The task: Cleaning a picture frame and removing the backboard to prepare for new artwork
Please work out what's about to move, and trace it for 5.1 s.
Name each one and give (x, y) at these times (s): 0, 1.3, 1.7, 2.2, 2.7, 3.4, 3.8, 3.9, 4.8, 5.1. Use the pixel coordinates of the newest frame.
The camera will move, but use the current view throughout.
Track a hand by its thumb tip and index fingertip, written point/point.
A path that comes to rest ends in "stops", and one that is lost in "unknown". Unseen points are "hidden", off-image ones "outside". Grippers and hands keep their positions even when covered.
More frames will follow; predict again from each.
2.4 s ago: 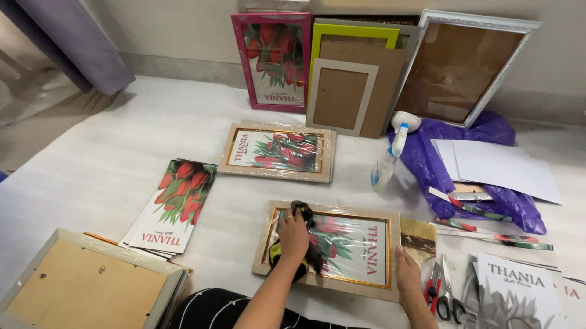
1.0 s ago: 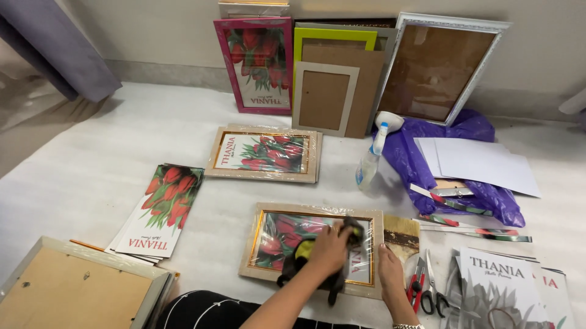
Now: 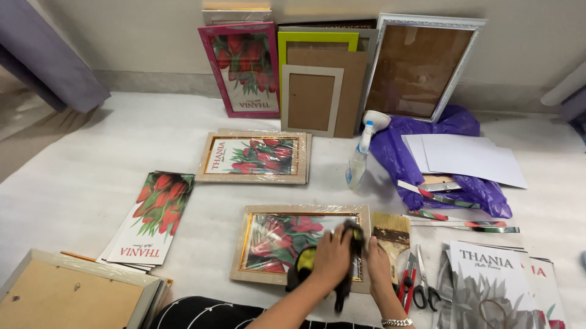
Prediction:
beige picture frame with gold trim: (302, 248) (303, 249) (303, 250) (304, 250) (303, 252) (306, 258) (306, 261) (308, 260) (316, 277) (317, 264)
black and yellow cloth: (328, 262) (282, 266) (275, 272) (272, 247) (252, 249) (223, 275) (205, 267) stops
left hand: (346, 245)/(348, 230) (297, 250)/(297, 232) (289, 261)/(292, 244) (282, 230)/(276, 215) (263, 231)/(256, 218) (226, 258)/(228, 247) (248, 261)/(241, 244) (251, 263)/(241, 246) (221, 264)/(238, 253) (242, 264)/(237, 241)
right hand: (375, 238)/(363, 249) (373, 241)/(365, 249) (374, 244)/(368, 251) (374, 244)/(369, 250) (373, 245)/(368, 252) (373, 259)/(366, 263) (377, 263)/(366, 266) (378, 262)/(368, 265) (421, 265)/(395, 264) (397, 264)/(397, 255)

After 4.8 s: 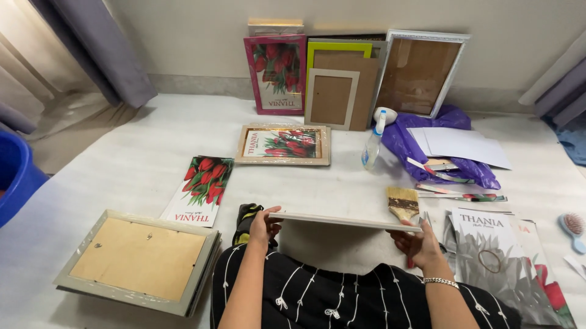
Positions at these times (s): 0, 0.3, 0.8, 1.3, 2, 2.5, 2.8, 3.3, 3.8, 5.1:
beige picture frame with gold trim: (343, 221) (343, 214) (341, 206) (338, 200) (333, 209) stops
black and yellow cloth: (248, 225) (248, 225) (248, 225) (248, 225) (247, 227) (269, 225) (274, 218) (262, 206) (250, 215) (241, 221)
wide wooden paintbrush: (403, 207) (403, 207) (403, 207) (403, 207) (403, 207) (403, 207) (403, 207) (403, 207) (403, 207) (391, 214)
left hand: (268, 211)/(279, 206) (281, 216)/(276, 199) (280, 211)/(278, 204) (286, 207)/(279, 212) (271, 210)/(267, 204) (274, 229)/(275, 217) (277, 220)/(280, 203) (265, 207)/(269, 193) (274, 218)/(271, 199) (284, 217)/(268, 209)
right hand: (425, 217)/(403, 220) (406, 218)/(405, 214) (390, 221)/(395, 219) (385, 208)/(395, 204) (384, 221)/(397, 219) (377, 234)/(391, 225) (378, 233)/(392, 225) (381, 233)/(391, 224) (397, 233)/(404, 226) (390, 212)/(396, 216)

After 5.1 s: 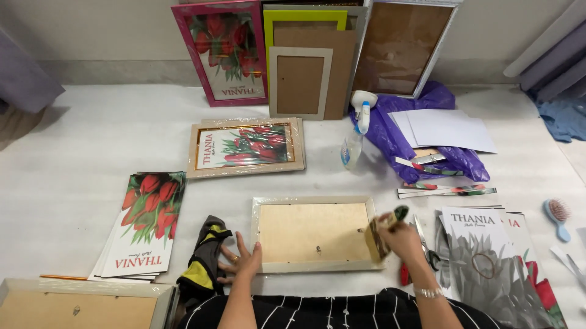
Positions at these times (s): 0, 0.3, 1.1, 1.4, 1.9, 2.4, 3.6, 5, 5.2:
wide wooden paintbrush: (383, 233) (379, 191) (362, 203) (279, 201) (275, 205) (289, 255) (381, 220) (384, 207) (353, 212)
right hand: (381, 231)/(386, 231) (373, 194)/(374, 185) (365, 209)/(372, 205) (280, 210)/(281, 200) (272, 206)/(274, 197) (288, 258)/(288, 252) (375, 222)/(378, 211) (385, 205)/(390, 212) (352, 213)/(353, 202)

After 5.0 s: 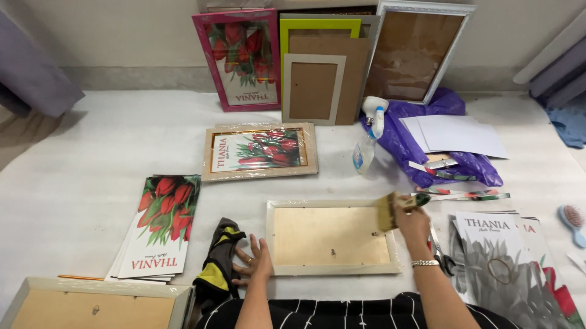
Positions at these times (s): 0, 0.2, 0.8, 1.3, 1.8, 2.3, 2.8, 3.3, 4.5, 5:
wide wooden paintbrush: (397, 209) (368, 214) (301, 219) (400, 231) (325, 253) (387, 255) (357, 247) (331, 244) (294, 203) (335, 194)
right hand: (398, 207)/(403, 215) (367, 214)/(367, 203) (305, 221)/(305, 207) (401, 229)/(406, 233) (330, 253)/(329, 239) (387, 253)/(380, 241) (361, 246)/(351, 236) (332, 243)/(328, 233) (297, 204)/(298, 193) (330, 200)/(330, 190)

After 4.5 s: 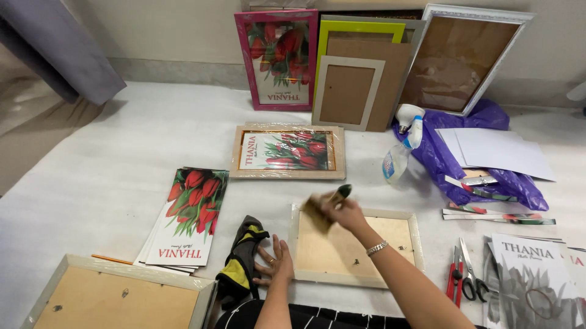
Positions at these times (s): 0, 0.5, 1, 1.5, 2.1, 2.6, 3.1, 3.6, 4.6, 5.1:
wide wooden paintbrush: (324, 208) (365, 203) (450, 237) (438, 230) (437, 236) stops
red utility knife: (455, 277) (455, 277) (455, 277) (455, 277) (467, 284) (522, 282) (483, 308) (456, 287) (429, 287) (432, 296)
left hand: (283, 240)/(273, 236) (284, 240)/(272, 237) (281, 240)/(270, 237) (282, 239)/(271, 236) (282, 241)/(269, 237) (282, 243)/(268, 239) (308, 274)/(292, 259) (297, 260)/(286, 253) (382, 295)/(385, 274) (382, 294)/(385, 280)
right hand: (325, 209)/(325, 198) (359, 208)/(360, 198) (456, 254)/(433, 236) (440, 254)/(427, 240) (436, 293)/(458, 278) (478, 252)/(463, 245) (450, 253)/(414, 262) (422, 260)/(408, 261) (411, 276)/(411, 269) (410, 282)/(408, 281)

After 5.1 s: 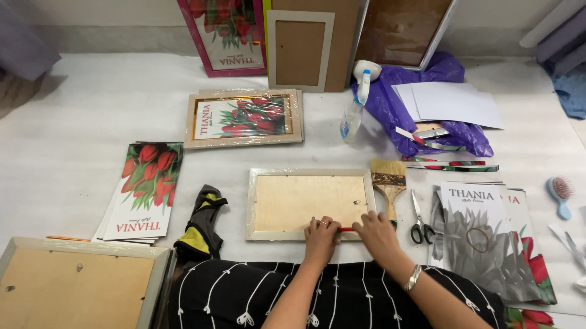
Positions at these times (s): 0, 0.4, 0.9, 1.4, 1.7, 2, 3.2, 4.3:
red utility knife: (348, 228) (325, 228) (297, 225) (283, 235) (280, 217) (269, 213) (294, 187) (341, 180)
left hand: (337, 243)/(339, 230) (291, 236)/(295, 220) (280, 238)/(283, 226) (277, 235)/(278, 234) (255, 219)/(252, 203) (256, 218)/(254, 201) (264, 216)/(259, 197) (263, 215)/(259, 197)
right hand: (360, 230)/(358, 229) (330, 230)/(331, 228) (305, 226)/(303, 220) (302, 241)/(297, 232) (277, 216)/(279, 210) (266, 212)/(270, 208) (292, 191)/(295, 181) (337, 182)/(337, 173)

